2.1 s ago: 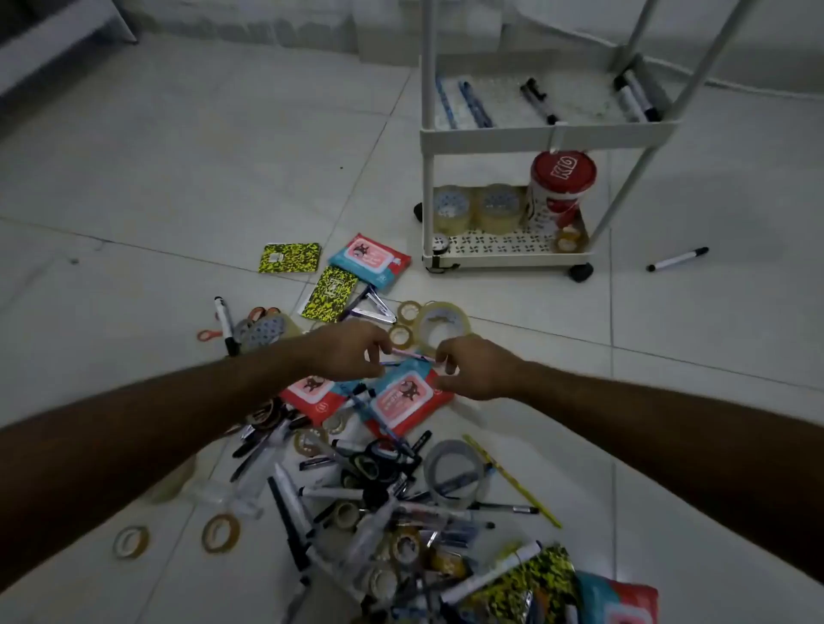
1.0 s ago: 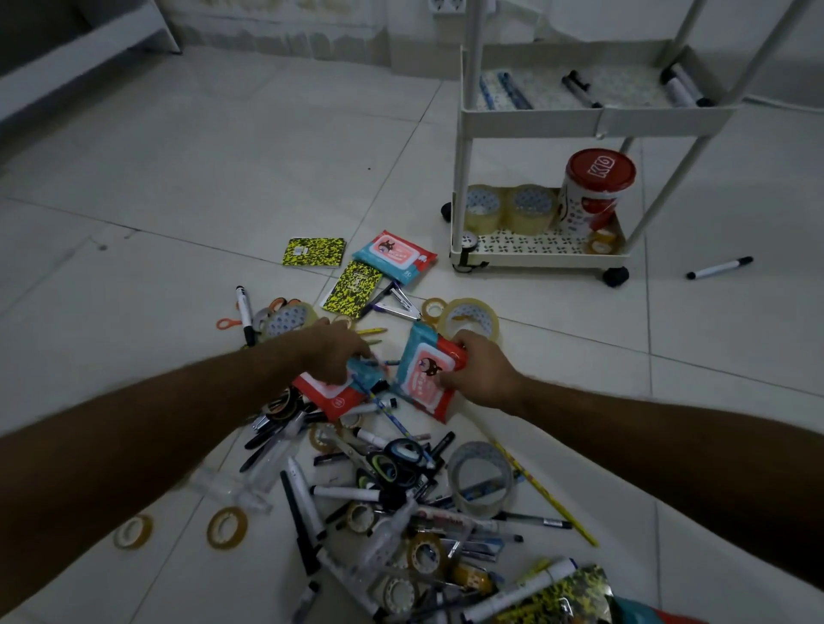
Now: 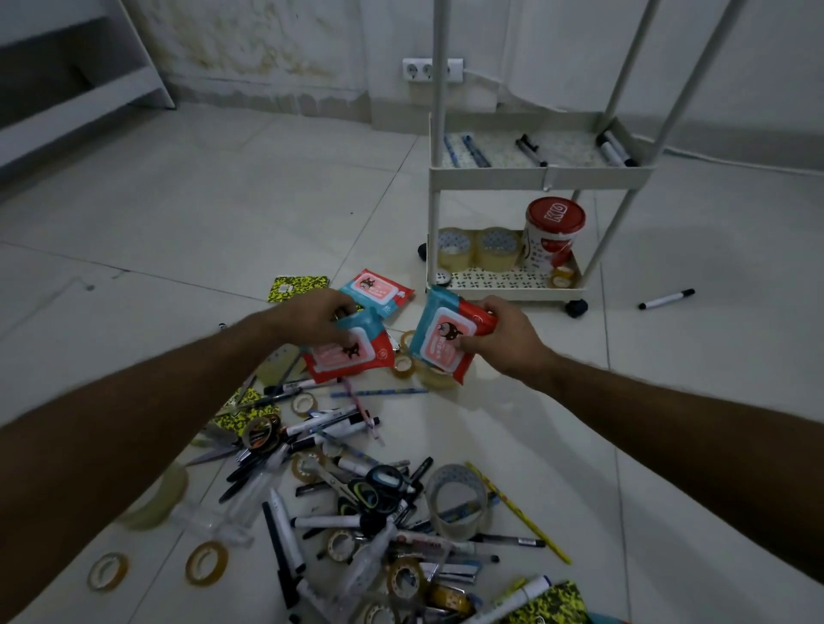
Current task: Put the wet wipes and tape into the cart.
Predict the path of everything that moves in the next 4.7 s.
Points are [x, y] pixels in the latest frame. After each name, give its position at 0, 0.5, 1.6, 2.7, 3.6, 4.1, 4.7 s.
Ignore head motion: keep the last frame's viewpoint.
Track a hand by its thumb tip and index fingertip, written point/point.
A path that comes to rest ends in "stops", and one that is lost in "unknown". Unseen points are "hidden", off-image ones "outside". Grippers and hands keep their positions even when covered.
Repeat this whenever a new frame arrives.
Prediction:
red and teal wet wipes pack: [449, 335] [534, 145] hidden hidden hidden hidden hidden
red and teal wet wipes pack: [350, 347] [400, 185] hidden outside hidden hidden hidden
large yellowish packing tape roll: [436, 376] [436, 376] [436, 376] [436, 376] [436, 376] [436, 376] [449, 354]
left hand: [355, 338]/[353, 318] [400, 179]/[395, 178] unknown
right hand: [457, 341]/[466, 315] [537, 171]/[557, 143] unknown

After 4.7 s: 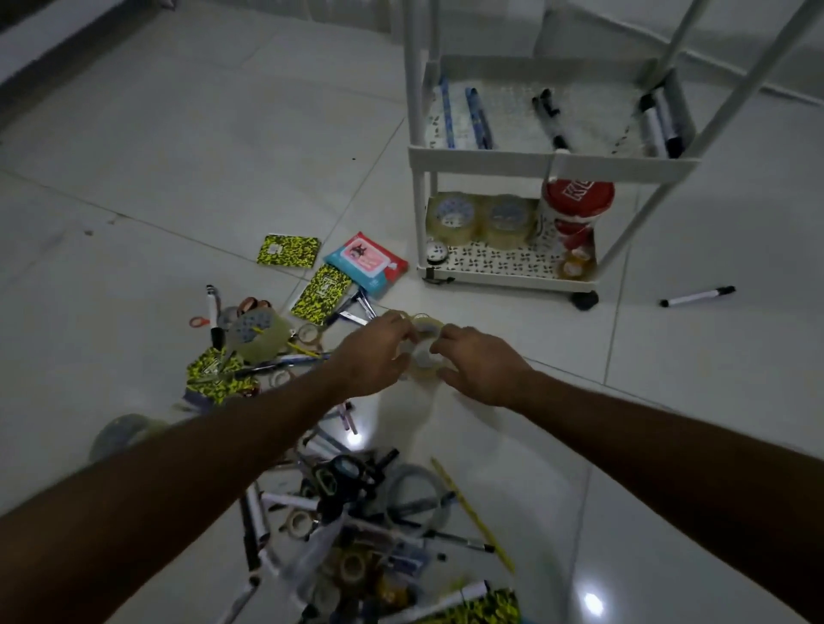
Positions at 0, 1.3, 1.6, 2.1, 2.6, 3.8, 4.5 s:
large yellowish packing tape roll: [427, 347] [510, 204] stops
small tape roll: [417, 321] [417, 321] [417, 321] [421, 324] [483, 276] [530, 269] [530, 269]
small tape roll: [384, 345] [384, 345] [384, 345] [385, 348] [416, 333] [510, 265] [510, 265]
small tape roll: [397, 322] [397, 322] [397, 322] [397, 322] [397, 322] [397, 322] [415, 327]
metal stapler with purple tip: [359, 308] [359, 308] [359, 308] [359, 308] [359, 308] [359, 308] [375, 322]
left hand: [407, 356]/[413, 339] [418, 203]/[423, 209] [415, 223]/[419, 218] [392, 341]/[385, 336] [422, 347]/[414, 338] [466, 274]/[465, 271] [372, 332]/[383, 312]
right hand: [438, 370]/[432, 350] [511, 231]/[508, 206] [480, 256]/[484, 246] [426, 333]/[429, 329] [487, 280]/[487, 277] [481, 283]/[478, 279] [422, 331]/[418, 324]

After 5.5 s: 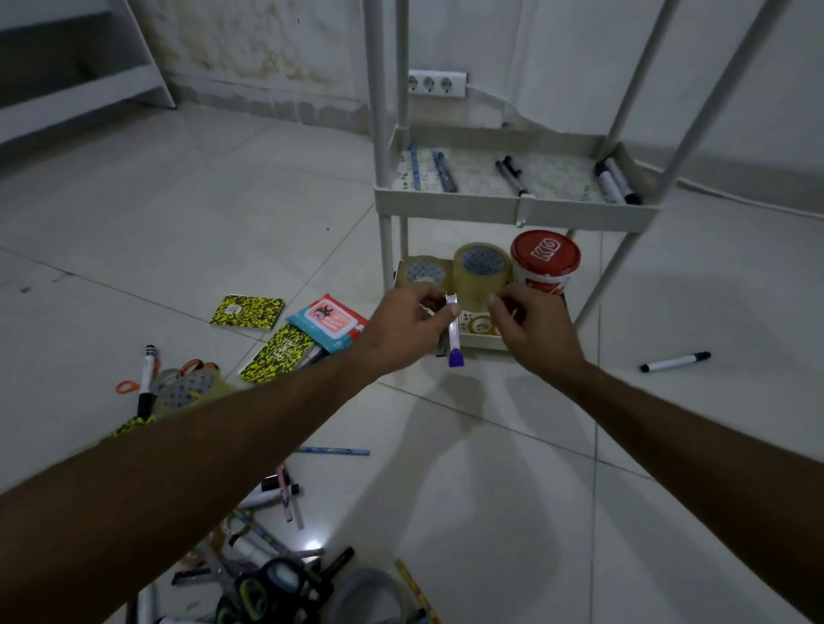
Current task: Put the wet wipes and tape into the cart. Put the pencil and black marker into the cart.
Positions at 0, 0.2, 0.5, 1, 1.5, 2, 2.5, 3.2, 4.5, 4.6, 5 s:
metal stapler with purple tip: [453, 331] [487, 281] [554, 206] outside outside outside outside stops
blue patterned pencil: [332, 450] [332, 450] [332, 450] [332, 450] [332, 450] [332, 450] [332, 450] [309, 449] [363, 487] [355, 456] [364, 411]
yellow pencil: [417, 592] [417, 592] [417, 592] [417, 592] [417, 592] [417, 592] [417, 592] [417, 592] [445, 615] [425, 577] [407, 521]
blue patterned pencil: [263, 429] [263, 429] [263, 429] [263, 429] [263, 429] [263, 429] [263, 429] [281, 427] [293, 413] [282, 436] [265, 464]
pink pencil: [285, 493] [285, 493] [285, 493] [285, 493] [285, 493] [285, 493] [285, 493] [285, 493] [285, 493] [285, 493] [308, 494]
left hand: [457, 303]/[450, 304] [486, 251]/[474, 260] [543, 170]/[524, 182] outside outside outside [391, 249]/[400, 238] [275, 423]/[286, 407] [288, 429]/[297, 426] [270, 452]/[287, 441] [304, 496]/[307, 486]
right hand: [490, 298]/[491, 312] [492, 279]/[495, 280] [533, 227]/[540, 228] outside outside outside [423, 254]/[434, 253] [339, 448]/[345, 448] [397, 505]/[412, 513] [387, 481]/[403, 490] [382, 456]/[392, 465]

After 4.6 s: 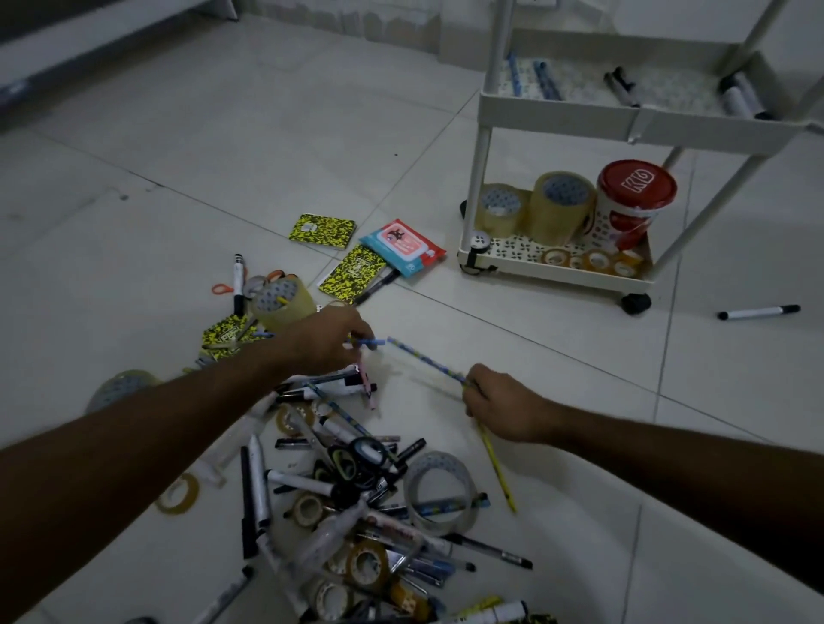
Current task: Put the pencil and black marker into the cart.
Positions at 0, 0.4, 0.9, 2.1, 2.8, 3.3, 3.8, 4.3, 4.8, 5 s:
blue patterned pencil: [431, 363] [443, 323] [486, 212] outside outside [561, 30] [530, 52] [516, 75] stops
yellow pencil: [496, 464] [483, 418] [528, 328] [658, 128] [684, 99] [600, 70] [549, 77] [523, 81] stops
blue patterned pencil: [360, 342] [345, 364] [418, 251] [544, 48] [521, 73] [507, 88] [507, 88] [507, 88] hidden hidden
pink pencil: [366, 378] [386, 392] [408, 299] [527, 61] [529, 70] [530, 77] stops
left hand: [356, 351]/[370, 344] [384, 392]/[385, 386] [430, 254]/[441, 273] [564, 15]/[554, 25] [555, 59]/[546, 40] outside outside outside [510, 61]/outside [473, 132]/[465, 95]
right hand: [462, 386]/[474, 397] [459, 364]/[466, 373] [497, 264]/[486, 279] [672, 95]/[643, 78] [670, 74]/[668, 73] [591, 48]/[580, 63] [532, 69]/[535, 77] [518, 81]/[539, 77] [560, 67]/[548, 77] [526, 128]/[523, 130]

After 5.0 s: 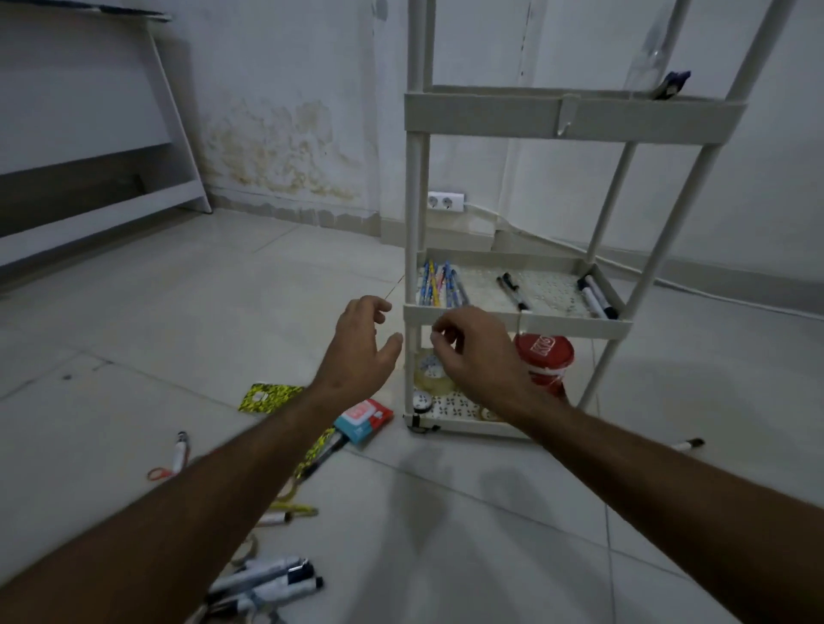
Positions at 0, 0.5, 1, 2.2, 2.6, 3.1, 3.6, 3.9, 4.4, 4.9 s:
black pen: [322, 457] [322, 457] [325, 456] outside [384, 561] [485, 401] [587, 265] [541, 283] [551, 278] [530, 293]
black marker: hidden outside outside outside outside [419, 426] [542, 268] [512, 286] [499, 293] [499, 293]
small tape roll: hidden [278, 488] [281, 486] [311, 502] [330, 490] [399, 387] [446, 289] [486, 277] [478, 277] [502, 291]
left hand: [399, 334]/[390, 307] [318, 428]/[318, 420] [286, 483]/[290, 472] [310, 485]/[301, 482] [338, 467]/[323, 482] [393, 367]/[399, 391] [447, 283]/[439, 298] [488, 270]/[479, 275] [486, 274]/[476, 268] [512, 294]/[500, 279]
right hand: [438, 334]/[436, 334] [338, 467]/[336, 458] [335, 483]/[315, 455] outside [387, 589]/[381, 583] [459, 390]/[460, 404] [568, 281]/[564, 288] [530, 298]/[541, 293] [541, 266]/[543, 274] [560, 279]/[547, 273]

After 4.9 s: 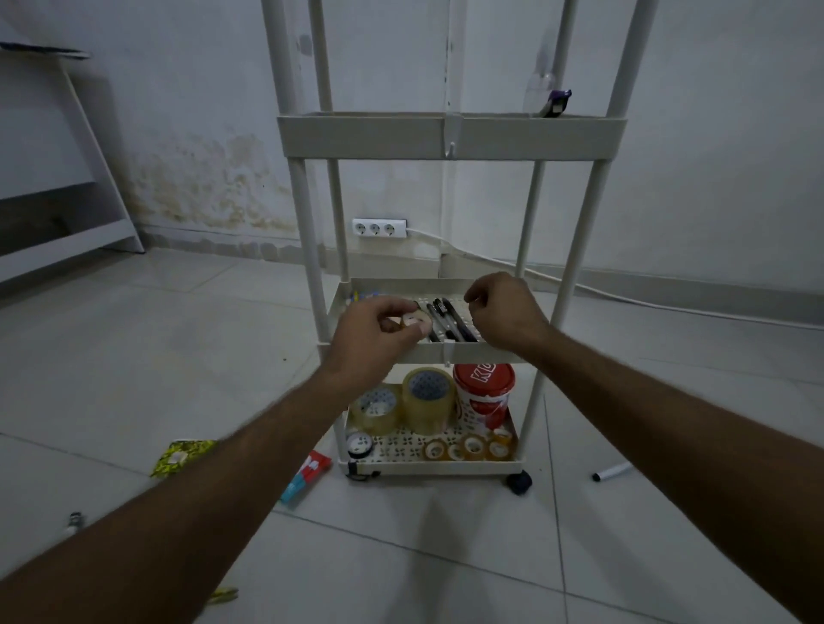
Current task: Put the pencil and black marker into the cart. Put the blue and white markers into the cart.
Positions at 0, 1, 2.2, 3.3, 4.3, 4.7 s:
small tape roll: [416, 322] [449, 441] stops
large clear tape roll: hidden hidden outside [423, 377] [419, 398] [419, 398]
left hand: [428, 324]/[417, 308] [459, 442]/[442, 446] outside [324, 373]/[335, 374] outside outside
right hand: [481, 303]/[469, 298] [478, 340]/[473, 335] outside [416, 390]/[433, 370] outside outside

